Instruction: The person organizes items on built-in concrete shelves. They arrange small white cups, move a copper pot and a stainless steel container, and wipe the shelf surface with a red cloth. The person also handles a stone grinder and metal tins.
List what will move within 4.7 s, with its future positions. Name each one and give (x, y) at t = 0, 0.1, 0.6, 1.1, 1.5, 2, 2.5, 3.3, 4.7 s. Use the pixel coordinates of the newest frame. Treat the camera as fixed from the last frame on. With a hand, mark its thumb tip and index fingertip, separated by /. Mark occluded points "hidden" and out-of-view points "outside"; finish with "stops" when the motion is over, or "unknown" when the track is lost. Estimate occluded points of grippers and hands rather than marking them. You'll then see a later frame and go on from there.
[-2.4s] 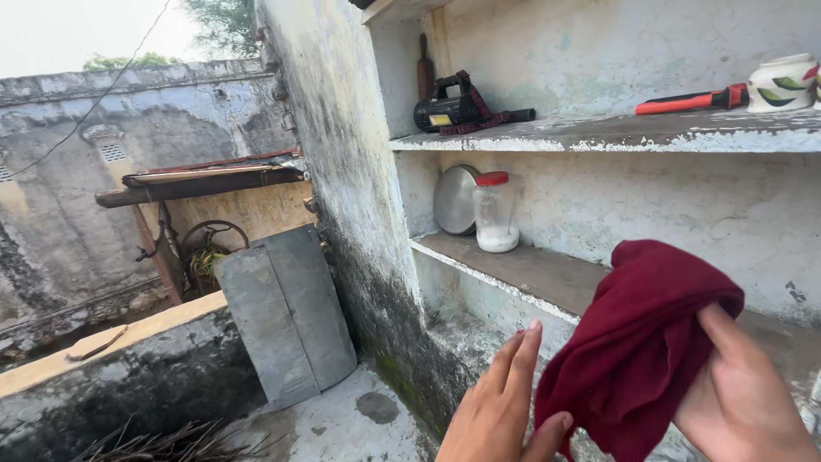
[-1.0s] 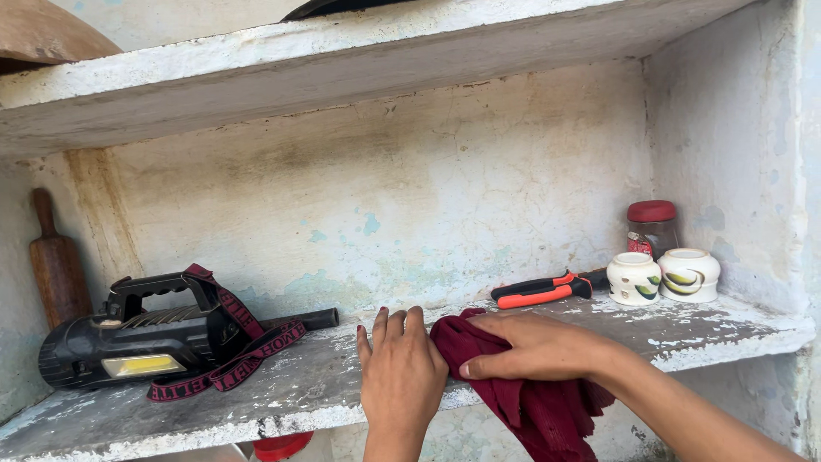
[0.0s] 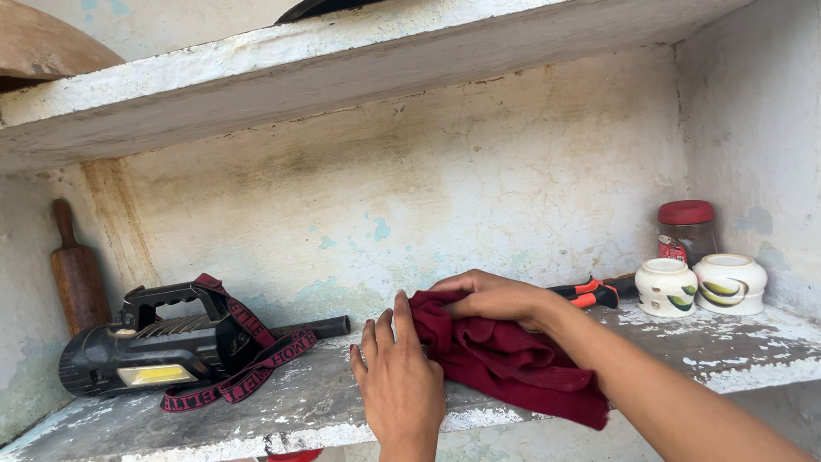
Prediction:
dark red cloth: (494, 353) (476, 339) (472, 334) (475, 340) (471, 349) (451, 348) (448, 345) (506, 337) (516, 378)
left hand: (417, 366)/(394, 293) (416, 371)/(390, 292) (406, 374)/(381, 306) (402, 374)/(376, 300) (399, 370)/(383, 312) (388, 368)/(382, 321) (377, 366)/(363, 283) (392, 333)/(356, 259) (312, 358)/(312, 308)
right hand: (452, 314)/(427, 301) (453, 300)/(433, 280) (447, 297)/(432, 268) (432, 309)/(421, 284) (452, 314)/(418, 300) (418, 327)/(400, 305) (427, 322)/(390, 306) (459, 307)/(451, 276) (467, 343)/(394, 353)

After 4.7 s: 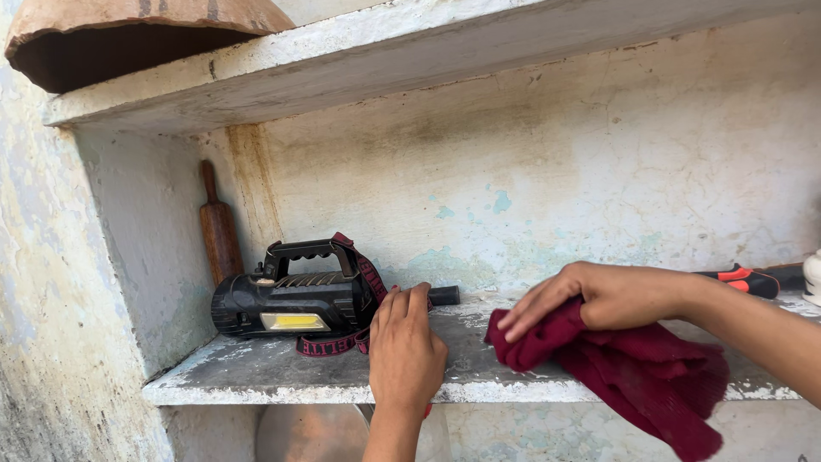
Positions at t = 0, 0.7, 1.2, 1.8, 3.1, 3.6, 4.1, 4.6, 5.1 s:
dark red cloth: (616, 362) (660, 364) (647, 377) (651, 373) (654, 358) (653, 342) (650, 346) (544, 337) (543, 339)
left hand: (420, 331)/(421, 288) (425, 335)/(431, 298) (425, 331)/(433, 303) (437, 328)/(439, 315) (450, 317)/(451, 304) (449, 312)/(452, 302) (450, 311)/(455, 305) (445, 309)/(446, 270) (533, 282)/(493, 253)
right hand: (566, 328)/(499, 330) (594, 322)/(550, 296) (583, 356)/(561, 350) (576, 347)/(548, 320) (594, 322)/(581, 308) (591, 299)/(591, 283) (582, 295)/(560, 282) (567, 268)/(571, 268) (562, 245)/(567, 256)

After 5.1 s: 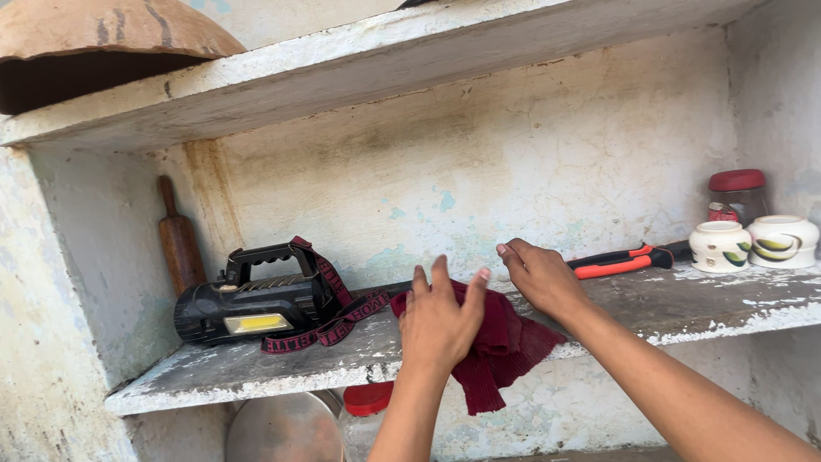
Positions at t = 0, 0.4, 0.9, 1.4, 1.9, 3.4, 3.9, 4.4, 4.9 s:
dark red cloth: (490, 340) (482, 327) (484, 330) (461, 316) (438, 311) (377, 319) (336, 302) (348, 345) (294, 318)
left hand: (477, 286)/(439, 260) (493, 299)/(475, 285) (505, 295)/(491, 286) (457, 313)/(494, 314) (487, 305)/(470, 273) (432, 311)/(415, 301) (393, 288)/(372, 276) (391, 327)/(376, 312) (390, 334)/(405, 332)
right hand: (502, 249)/(508, 260) (500, 249)/(505, 258) (503, 240)/(501, 252) (511, 236)/(507, 254) (512, 236)/(508, 259) (512, 236)/(508, 265) (503, 242)/(502, 268) (498, 242)/(497, 269) (489, 244)/(490, 274)

